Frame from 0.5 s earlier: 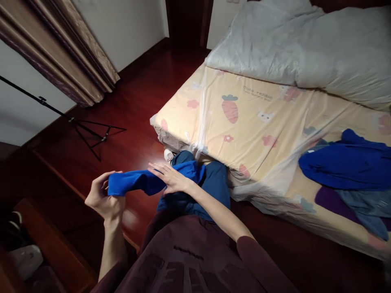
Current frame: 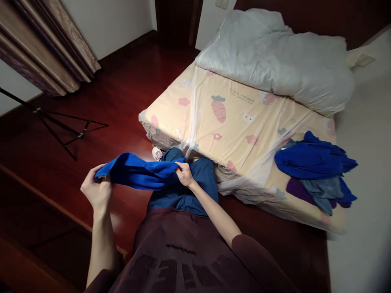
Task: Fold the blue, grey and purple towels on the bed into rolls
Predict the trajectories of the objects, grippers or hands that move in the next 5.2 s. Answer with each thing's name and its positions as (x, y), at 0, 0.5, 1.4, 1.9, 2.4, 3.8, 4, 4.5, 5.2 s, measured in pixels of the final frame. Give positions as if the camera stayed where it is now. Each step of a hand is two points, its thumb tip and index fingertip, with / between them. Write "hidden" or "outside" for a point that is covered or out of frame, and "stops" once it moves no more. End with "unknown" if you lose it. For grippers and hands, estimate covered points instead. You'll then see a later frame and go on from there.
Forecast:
blue towel: (141, 173) (195, 170) (196, 165) (132, 147) (167, 141) (218, 123) stops
left hand: (110, 171)/(108, 164) (185, 161)/(194, 156) (182, 143)/(187, 145) unknown
right hand: (173, 165)/(172, 173) (192, 153)/(193, 162) (201, 165)/(198, 162) (196, 187)/(191, 184) (259, 151)/(255, 147) (271, 137)/(269, 136) (269, 135)/(267, 135) (249, 125)/(254, 122) (253, 136)/(260, 133)

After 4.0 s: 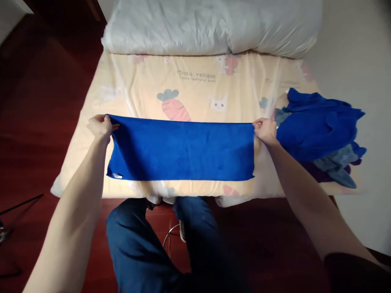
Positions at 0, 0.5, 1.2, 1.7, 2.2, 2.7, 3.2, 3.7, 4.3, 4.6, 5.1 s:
left hand: (107, 117)/(109, 116) (150, 129)/(146, 119) (147, 123)/(134, 115) (183, 144)/(178, 131) (137, 161)/(125, 150) (145, 186)/(135, 170) (171, 221)/(175, 213) (145, 144)/(141, 131) (136, 157)/(130, 142) (120, 200)/(104, 192) (141, 216)/(141, 207)
right hand: (255, 126)/(252, 125) (227, 123)/(230, 115) (236, 132)/(242, 123) (193, 143)/(198, 128) (244, 163)/(248, 153) (243, 171)/(249, 160) (196, 189)/(193, 184) (205, 170)/(210, 158) (208, 170)/(211, 159) (189, 188)/(186, 183) (188, 173)/(183, 167)

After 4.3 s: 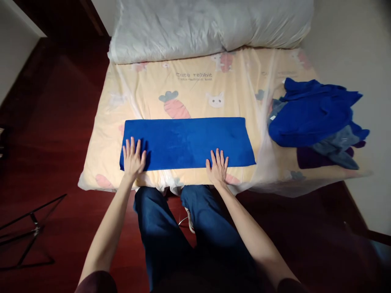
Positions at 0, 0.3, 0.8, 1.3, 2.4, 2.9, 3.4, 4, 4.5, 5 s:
blue towel: (187, 142) (187, 142) (187, 142) (186, 144) (187, 144) (193, 133) (238, 129) hidden outside (216, 115)
left hand: (144, 152)/(138, 140) (133, 190)/(119, 184) (152, 202)/(152, 196) (181, 124)/(180, 122) (188, 118)/(184, 119) (187, 80)/(182, 90) unknown
right hand: (209, 161)/(211, 151) (192, 176)/(189, 173) (190, 164)/(186, 159) (188, 167)/(184, 165) (190, 165)/(187, 164) (226, 159)/(217, 165) unknown

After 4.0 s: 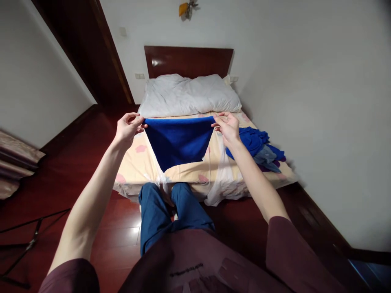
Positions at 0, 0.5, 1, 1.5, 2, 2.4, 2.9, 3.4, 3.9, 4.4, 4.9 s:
blue towel: (180, 140) (180, 151) (178, 131) (180, 157) (182, 159) (182, 162) (181, 166) stops
left hand: (145, 117)/(140, 117) (148, 131)/(146, 133) (155, 116)/(155, 115) (167, 168)/(164, 168) (166, 172)/(164, 175) (166, 175)/(164, 178) (165, 174)/(163, 177) (167, 152)/(166, 154) (167, 147)/(167, 149) stops
right hand: (212, 113)/(219, 116) (209, 128)/(214, 128) (200, 115)/(205, 116) (196, 165)/(200, 166) (200, 173)/(203, 172) (201, 174)/(202, 175) (198, 177)/(201, 176) (194, 149)/(194, 151) (196, 147)/(196, 151) (194, 147)/(195, 149) (192, 149)/(195, 148)

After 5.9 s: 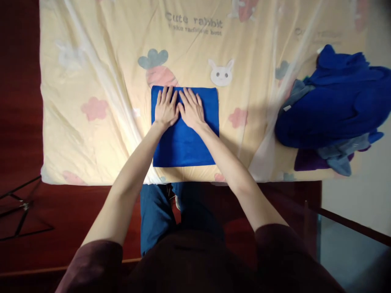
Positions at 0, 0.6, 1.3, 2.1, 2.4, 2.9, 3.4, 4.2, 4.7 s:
left hand: (183, 103)/(177, 91) (183, 110)/(176, 94) (184, 154)/(181, 138) (162, 171)/(163, 159) (158, 167)/(160, 159) (152, 162)/(155, 157) (151, 161)/(152, 161) (164, 168)/(161, 158) (163, 168)/(163, 154)
right hand: (181, 101)/(181, 90) (189, 106)/(193, 92) (185, 152)/(188, 136) (213, 169)/(212, 157) (218, 164)/(213, 155) (222, 161)/(217, 154) (222, 158)/(218, 156) (218, 162)/(216, 152) (216, 164)/(214, 150)

